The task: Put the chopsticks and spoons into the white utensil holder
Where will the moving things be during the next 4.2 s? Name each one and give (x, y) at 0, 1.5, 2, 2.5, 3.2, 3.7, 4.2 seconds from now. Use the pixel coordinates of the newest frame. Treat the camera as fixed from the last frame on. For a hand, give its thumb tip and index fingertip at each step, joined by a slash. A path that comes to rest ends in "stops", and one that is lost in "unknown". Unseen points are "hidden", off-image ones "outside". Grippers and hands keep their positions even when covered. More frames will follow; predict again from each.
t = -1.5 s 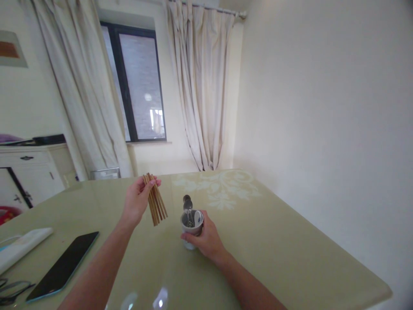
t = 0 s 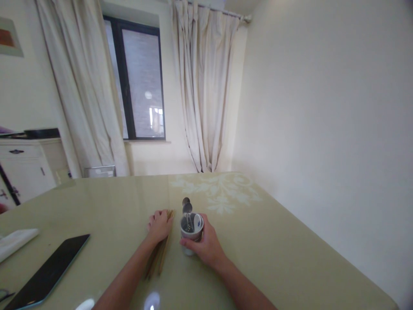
long metal spoon: hidden (192, 212) (197, 201) (154, 204) (152, 233) (153, 232) (155, 231)
white ceramic soup spoon: (197, 224) (198, 223) (198, 223) (198, 223) (200, 219) (192, 191) (150, 213)
left hand: (170, 218)/(169, 215) (161, 214)/(160, 215) (179, 189)/(182, 188) (154, 203)/(154, 211) (159, 215)/(158, 217) (195, 193)/(198, 194) (148, 211)/(148, 214)
right hand: (181, 244)/(191, 220) (190, 199)/(191, 192) (201, 181)/(199, 186) (195, 210)/(199, 205) (205, 209)/(204, 212) (194, 191)/(192, 189) (199, 216)/(198, 217)

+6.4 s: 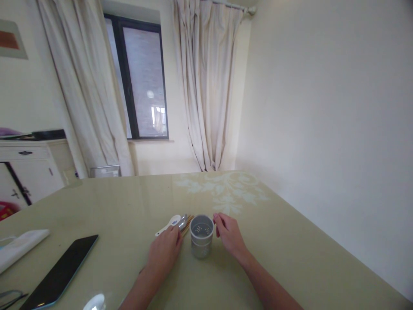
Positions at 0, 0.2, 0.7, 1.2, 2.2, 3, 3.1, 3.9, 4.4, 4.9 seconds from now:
wooden chopstick: hidden hidden (183, 227) (179, 230) (206, 211) (205, 211) (205, 211) (205, 211) hidden hidden
wooden chopstick: hidden hidden hidden hidden hidden (187, 215) (202, 202) (207, 210) hidden hidden
wooden chopstick: hidden hidden hidden hidden hidden hidden hidden hidden (170, 235) (214, 195)
left hand: (178, 238)/(179, 241) (178, 238)/(179, 243) (177, 234)/(176, 239) (188, 227)/(188, 224) (179, 240)/(178, 244) (175, 222)/(179, 224) (175, 220)/(178, 227) (176, 237)/(175, 240) (176, 221)/(173, 228) (192, 205)/(189, 217)
right hand: (215, 213)/(214, 228) (217, 210)/(214, 224) (219, 206)/(215, 219) (196, 204)/(194, 209) (204, 193)/(207, 206) (199, 187)/(199, 197) (221, 172)/(219, 183) (209, 189)/(215, 204) (204, 188)/(214, 203) (221, 172)/(218, 185)

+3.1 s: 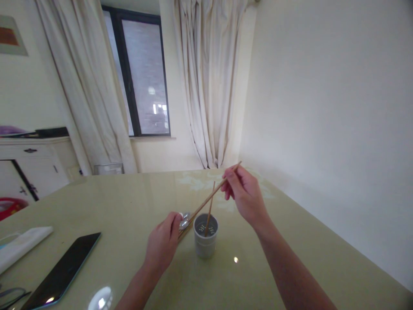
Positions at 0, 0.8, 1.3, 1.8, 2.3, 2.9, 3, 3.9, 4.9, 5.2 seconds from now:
wooden chopstick: (206, 201) (211, 209) hidden hidden hidden hidden hidden hidden hidden hidden
wooden chopstick: hidden hidden (173, 233) (218, 193) (214, 208) hidden hidden hidden hidden hidden
wooden chopstick: hidden hidden hidden hidden hidden (178, 225) (184, 214) (211, 202) (205, 207) (205, 207)
left hand: (178, 218)/(181, 225) (179, 235)/(179, 238) (179, 218)/(176, 226) (195, 203)/(192, 215) (176, 233)/(179, 229) (187, 216)/(182, 218) (192, 205)/(187, 208) (198, 214)/(199, 217) (172, 232)/(174, 227) (171, 234)/(173, 230)
right hand: (226, 169)/(224, 180) (213, 186)/(219, 202) (207, 185)/(218, 202) (227, 168)/(222, 183) (209, 190)/(215, 204) (213, 184)/(225, 202) (211, 182)/(216, 195) (212, 188)/(214, 199) (209, 202)/(209, 212) (208, 202)/(209, 212)

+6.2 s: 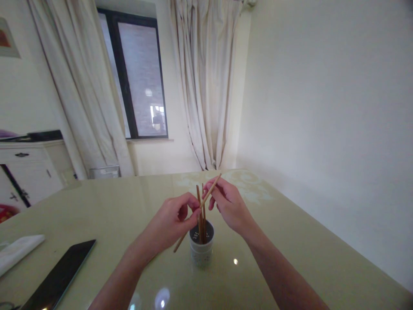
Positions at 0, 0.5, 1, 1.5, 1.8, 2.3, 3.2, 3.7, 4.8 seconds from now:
long metal spoon: hidden hidden hidden (170, 238) (170, 238) (170, 235) (188, 220) (198, 212) (211, 216)
white ceramic soup spoon: (174, 227) (174, 227) (174, 227) (174, 227) (174, 227) (174, 227) (174, 227) (173, 221) (205, 208)
wooden chopstick: (197, 213) (217, 199) (207, 212) hidden hidden hidden hidden hidden hidden
wooden chopstick: hidden hidden hidden (186, 207) (210, 195) (211, 210) hidden hidden hidden
left hand: (199, 213)/(199, 214) (179, 217)/(178, 222) (170, 238)/(171, 236) (191, 200)/(187, 204) (194, 203)/(193, 210) (177, 240)/(182, 233) (191, 199)/(188, 199) (175, 212)/(175, 213) (191, 200)/(191, 200)
right hand: (208, 185)/(205, 190) (223, 179)/(220, 179) (207, 195)/(209, 209) (202, 189)/(198, 194) (216, 179)/(214, 187) (208, 196)/(211, 210) (188, 206)/(189, 201) (202, 203)/(202, 207) (205, 192)/(203, 197)

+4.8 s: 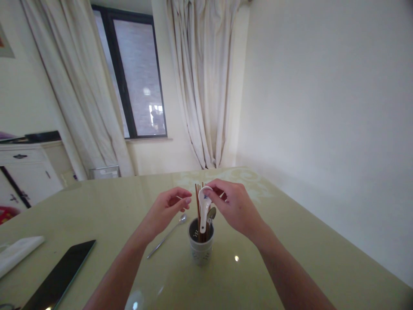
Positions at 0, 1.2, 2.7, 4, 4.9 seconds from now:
white utensil holder: (201, 243) (201, 243) (203, 239) (246, 214) (246, 214)
bundle of wooden chopsticks: (199, 214) (199, 214) (201, 203) (245, 186) (245, 186)
long metal spoon: (211, 216) (211, 216) (209, 211) (253, 193) (253, 193)
long metal spoon: (167, 236) (198, 191) (196, 208) (242, 189) (242, 189)
white ceramic soup spoon: (205, 207) (204, 232) (207, 227) (252, 203) (252, 203)
left hand: (191, 199)/(191, 199) (197, 196)/(193, 196) (208, 251)/(205, 225) (205, 247)/(210, 231) (197, 237)/(192, 247)
right hand: (205, 191)/(203, 195) (202, 188)/(199, 189) (193, 250)/(207, 215) (190, 258)/(182, 238) (246, 201)/(267, 189)

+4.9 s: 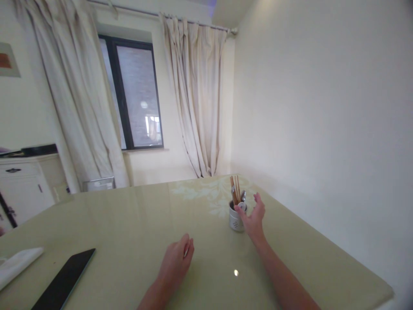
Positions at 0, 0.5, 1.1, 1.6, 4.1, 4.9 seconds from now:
white utensil holder: (237, 218) (222, 227) (199, 239) (200, 240) (199, 244) (199, 244)
bundle of wooden chopsticks: (236, 191) (219, 198) (197, 208) (200, 209) stops
long metal spoon: (243, 198) (226, 205) (205, 215) (208, 216) stops
long metal spoon: (233, 195) (215, 204) (188, 218) hidden hidden hidden
white ceramic soup spoon: (242, 207) (225, 216) (201, 230) stops
left hand: (192, 242)/(188, 252) (188, 238)/(182, 249) (203, 251)/(194, 228) (205, 252)/(199, 230) unknown

